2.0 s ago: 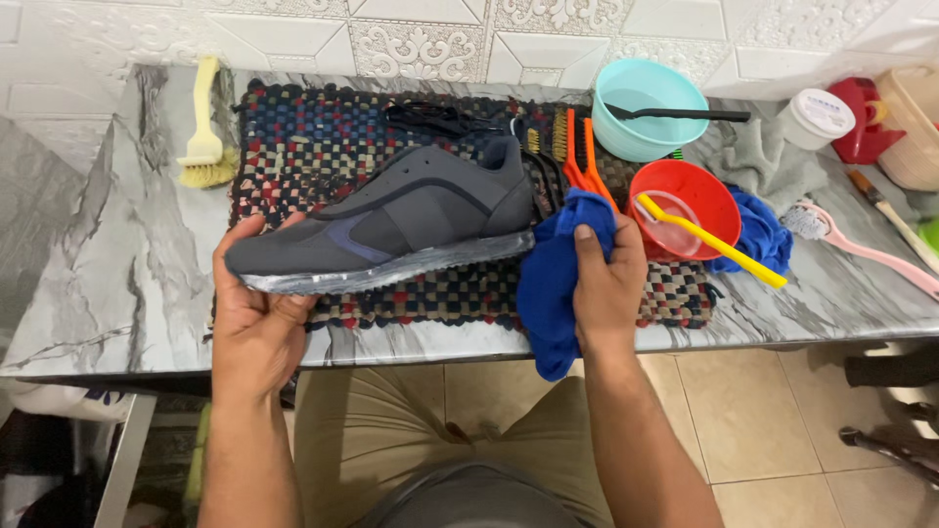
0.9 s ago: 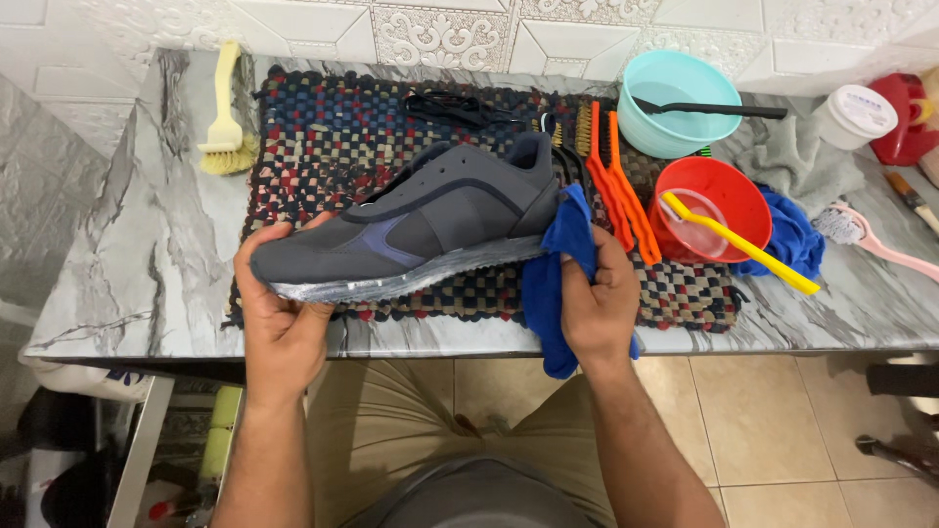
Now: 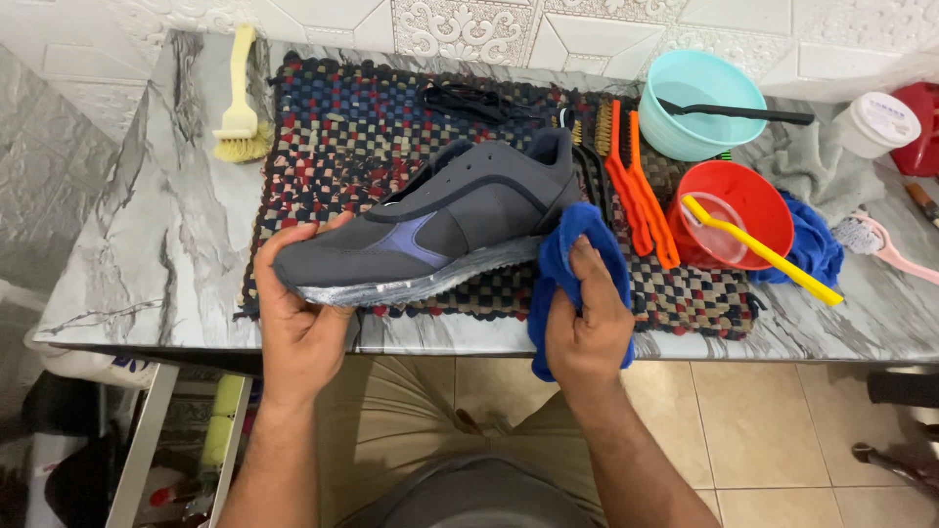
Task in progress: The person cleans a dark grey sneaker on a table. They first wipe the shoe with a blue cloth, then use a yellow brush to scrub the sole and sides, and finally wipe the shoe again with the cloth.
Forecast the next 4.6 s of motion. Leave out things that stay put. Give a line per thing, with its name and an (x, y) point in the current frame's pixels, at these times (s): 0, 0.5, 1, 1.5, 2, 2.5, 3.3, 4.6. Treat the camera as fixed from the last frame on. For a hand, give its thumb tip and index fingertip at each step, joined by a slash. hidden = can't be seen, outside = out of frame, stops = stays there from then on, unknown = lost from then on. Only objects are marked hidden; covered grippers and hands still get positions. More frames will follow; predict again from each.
dark grey sneaker: (437, 224) (438, 224) (440, 223) (441, 222) (435, 220) (438, 221) (494, 198) (440, 205)
blue cloth: (575, 271) (542, 266) (518, 269) (471, 302) (430, 313) (311, 320) (267, 337) (550, 279)
left hand: (358, 286)/(308, 231) (358, 286)/(307, 233) (360, 286)/(309, 237) (361, 283)/(311, 236) (346, 286)/(311, 237) (336, 299)/(307, 242) (306, 258)/(316, 272) (348, 275)/(294, 224)
right hand: (565, 278)/(571, 249) (540, 282)/(532, 261) (515, 290)/(506, 269) (485, 323)/(488, 293) (442, 355)/(435, 314) (333, 359)/(288, 334) (274, 286)/(241, 254) (584, 292)/(577, 236)

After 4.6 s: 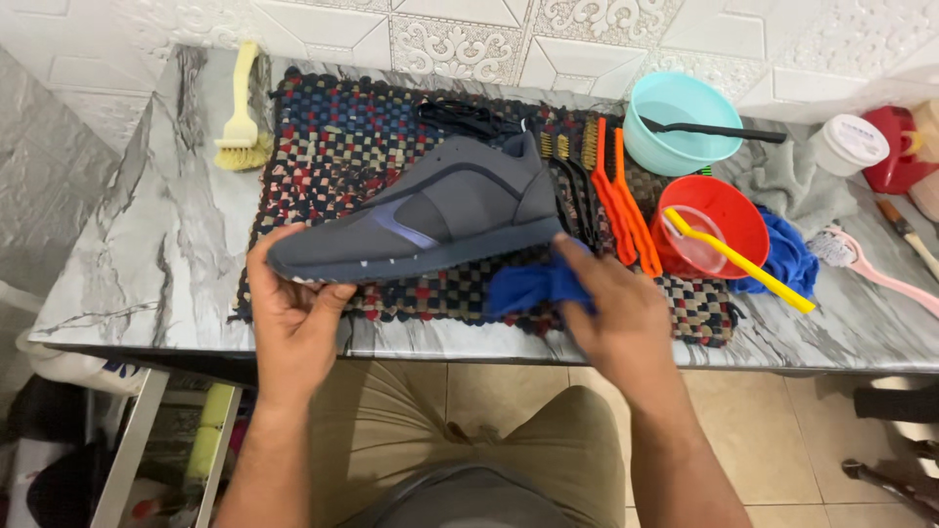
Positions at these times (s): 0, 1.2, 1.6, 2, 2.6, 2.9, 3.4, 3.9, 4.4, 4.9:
dark grey sneaker: (430, 214) (422, 227) (427, 229) (426, 237) (418, 238) (423, 228) (445, 218) (428, 231) (437, 224) (435, 213)
blue cloth: (536, 286) (557, 252) (549, 248) (527, 242) (450, 281) (347, 297) (350, 281) (474, 270) (566, 244) (559, 239)
left hand: (340, 280)/(289, 230) (348, 289)/(302, 240) (346, 291)/(302, 242) (352, 289)/(314, 250) (333, 289)/(312, 247) (326, 307)/(310, 250) (336, 300)/(309, 248) (349, 291)/(307, 240) (355, 290)/(309, 237) (345, 280)/(298, 232)
right hand: (569, 299)/(561, 245) (571, 261)/(571, 243) (560, 256)/(557, 244) (508, 276)/(510, 258) (447, 310)/(441, 297) (329, 350)/(328, 332) (336, 364)/(324, 331) (473, 286)/(462, 270) (573, 242)/(572, 226) (568, 235)/(564, 222)

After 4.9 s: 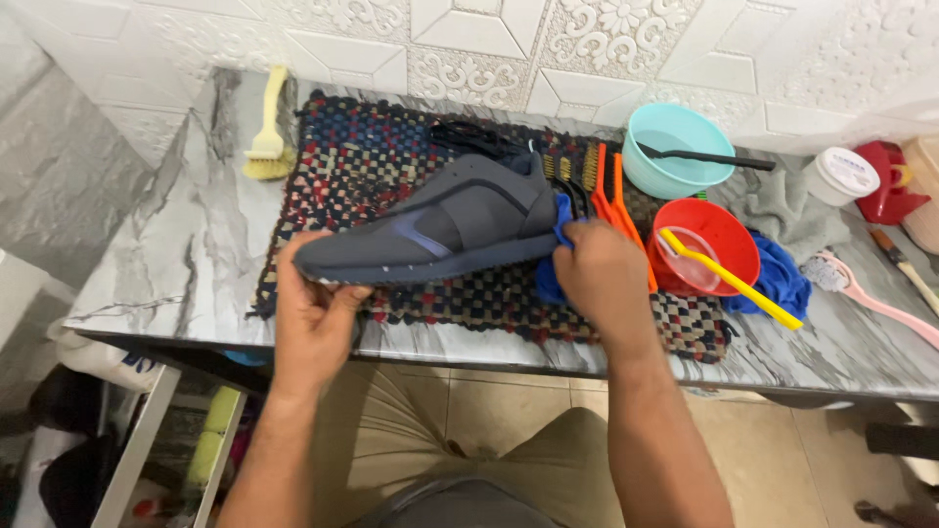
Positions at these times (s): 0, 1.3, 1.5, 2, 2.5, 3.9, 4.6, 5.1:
dark grey sneaker: (440, 223) (436, 214) (430, 215) (422, 213) (427, 215) (439, 234) (473, 212) (457, 247)
blue cloth: (556, 252) (540, 268) (538, 264) (576, 300) (821, 196) (768, 213) stops
left hand: (354, 281)/(314, 234) (341, 277)/(308, 230) (342, 275)/(313, 239) (344, 271)/(319, 240) (351, 267)/(320, 237) (347, 284)/(304, 234) (515, 360)/(469, 261) (466, 319)/(406, 224)
right hand: (565, 249)/(562, 237) (560, 273)/(563, 241) (567, 265)/(554, 235) (630, 313)/(624, 287) (870, 190)/(859, 177) (583, 210)/(583, 162) (527, 263)/(541, 235) (571, 292)/(494, 224)

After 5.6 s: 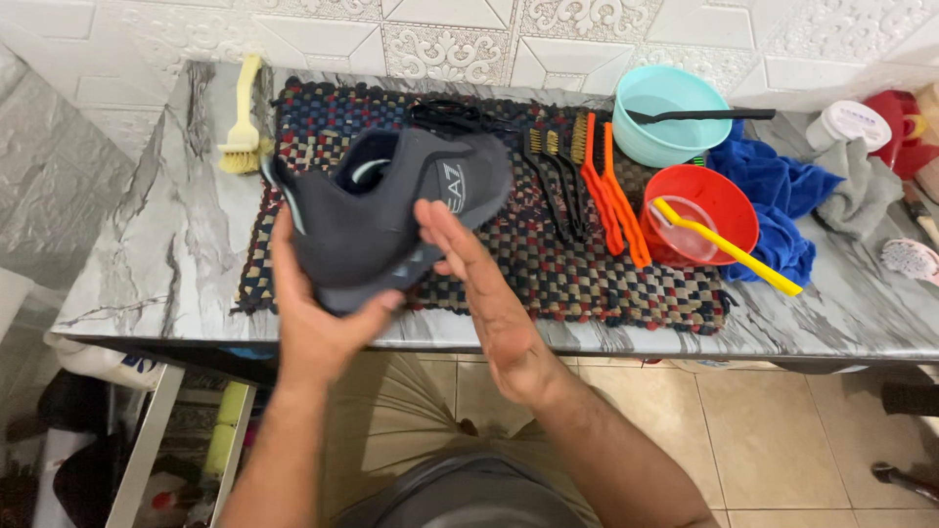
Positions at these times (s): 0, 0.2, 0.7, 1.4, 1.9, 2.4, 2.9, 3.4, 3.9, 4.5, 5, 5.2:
dark grey sneaker: (384, 210) (384, 206) (360, 196) (363, 209) (367, 214) (368, 215) (371, 214) (383, 201) (394, 202) stops
bright yellow narrow brush: (726, 246) (726, 246) (720, 245) (718, 248) (747, 230) (742, 250) (747, 253) (715, 247) (447, 302) (479, 295) (449, 319) (448, 314)
left hand: (393, 294)/(290, 210) (358, 291)/(270, 198) (332, 273)/(245, 190) (347, 280)/(256, 205) (340, 285)/(261, 208) (327, 280)/(247, 202) (346, 282)/(248, 203) (426, 265)/(330, 219) (440, 282)/(347, 213) (423, 281)/(351, 213) (384, 264)/(358, 214) (445, 286)/(356, 215)
right hand: (526, 339)/(439, 214) (466, 366)/(448, 283) (737, 265)/(748, 241) (751, 267)/(737, 251) (775, 260)/(776, 246) (770, 284)/(775, 268) (774, 294)/(779, 279) (719, 280)/(731, 263) (495, 305)/(470, 289) (513, 295)/(503, 288) (479, 318)/(472, 310) (478, 319)/(471, 308)

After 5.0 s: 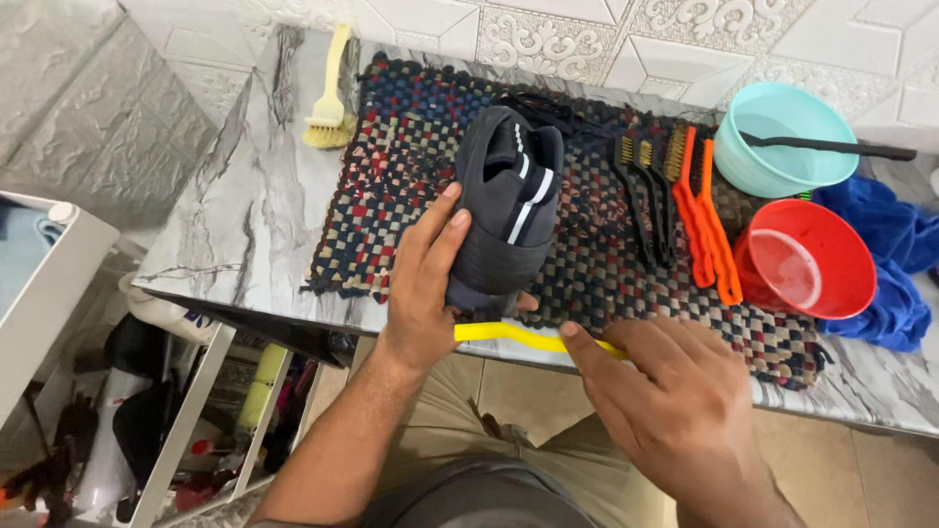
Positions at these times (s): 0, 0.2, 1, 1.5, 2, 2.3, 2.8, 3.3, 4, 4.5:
dark grey sneaker: (505, 205) (503, 206) (502, 204) (505, 196) (514, 190) (511, 189) (485, 187) stops
bright yellow narrow brush: (531, 337) (530, 332) (534, 320) (536, 304) (543, 312) (539, 308) (535, 291) (538, 291) (536, 293) (519, 311)
left hand: (476, 273)/(461, 218) (532, 303)/(461, 219) (533, 303)/(458, 218) (536, 293)/(459, 203) (548, 284)/(470, 193) (544, 282)/(466, 191) (514, 275)/(439, 193) (511, 281)/(425, 191) (504, 277)/(412, 185) (522, 297)/(424, 191)
right hand: (577, 349)/(571, 340) (577, 351)/(572, 338) (571, 332)/(583, 335) (588, 319)/(586, 305) (585, 329)/(597, 329) (583, 327)/(597, 324) (584, 309)/(578, 288) (594, 309)/(584, 288) (582, 308)/(578, 295) (569, 322)/(560, 305)

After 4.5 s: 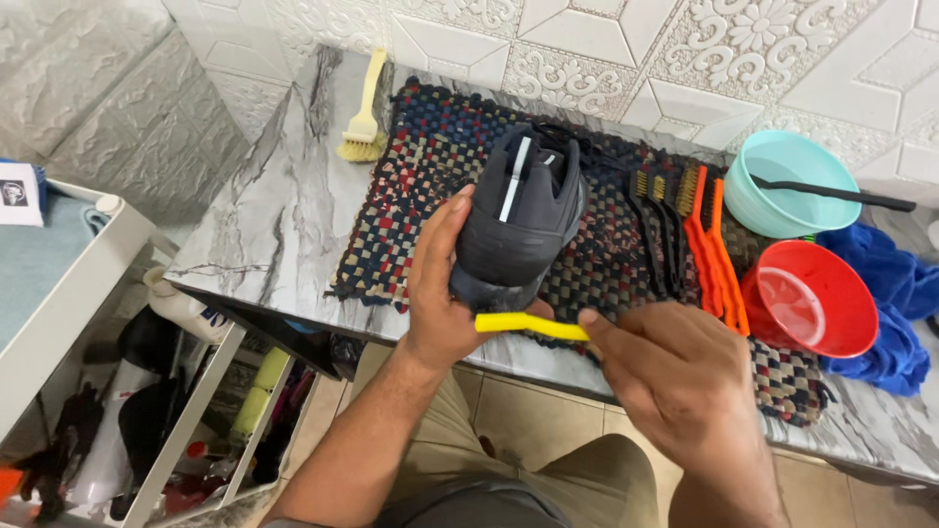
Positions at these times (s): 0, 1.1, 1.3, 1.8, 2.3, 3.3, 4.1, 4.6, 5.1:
bright yellow narrow brush: (546, 327) (547, 312) (536, 311) (559, 292) (560, 292) (578, 283) (573, 303) (563, 310) (562, 313)
left hand: (547, 314)/(464, 208) (529, 305)/(458, 205) (527, 291)/(448, 199) (528, 317)/(434, 191) (532, 322)/(431, 195) (531, 323)/(433, 196) (534, 320)/(432, 194) (524, 307)/(426, 199) (523, 306)/(429, 202)
right hand: (593, 341)/(585, 323) (605, 332)/(593, 319) (579, 326)/(579, 315) (589, 297)/(578, 287) (588, 297)/(576, 288) (608, 295)/(594, 287) (600, 327)/(591, 315) (583, 352)/(582, 327) (585, 349)/(583, 325)

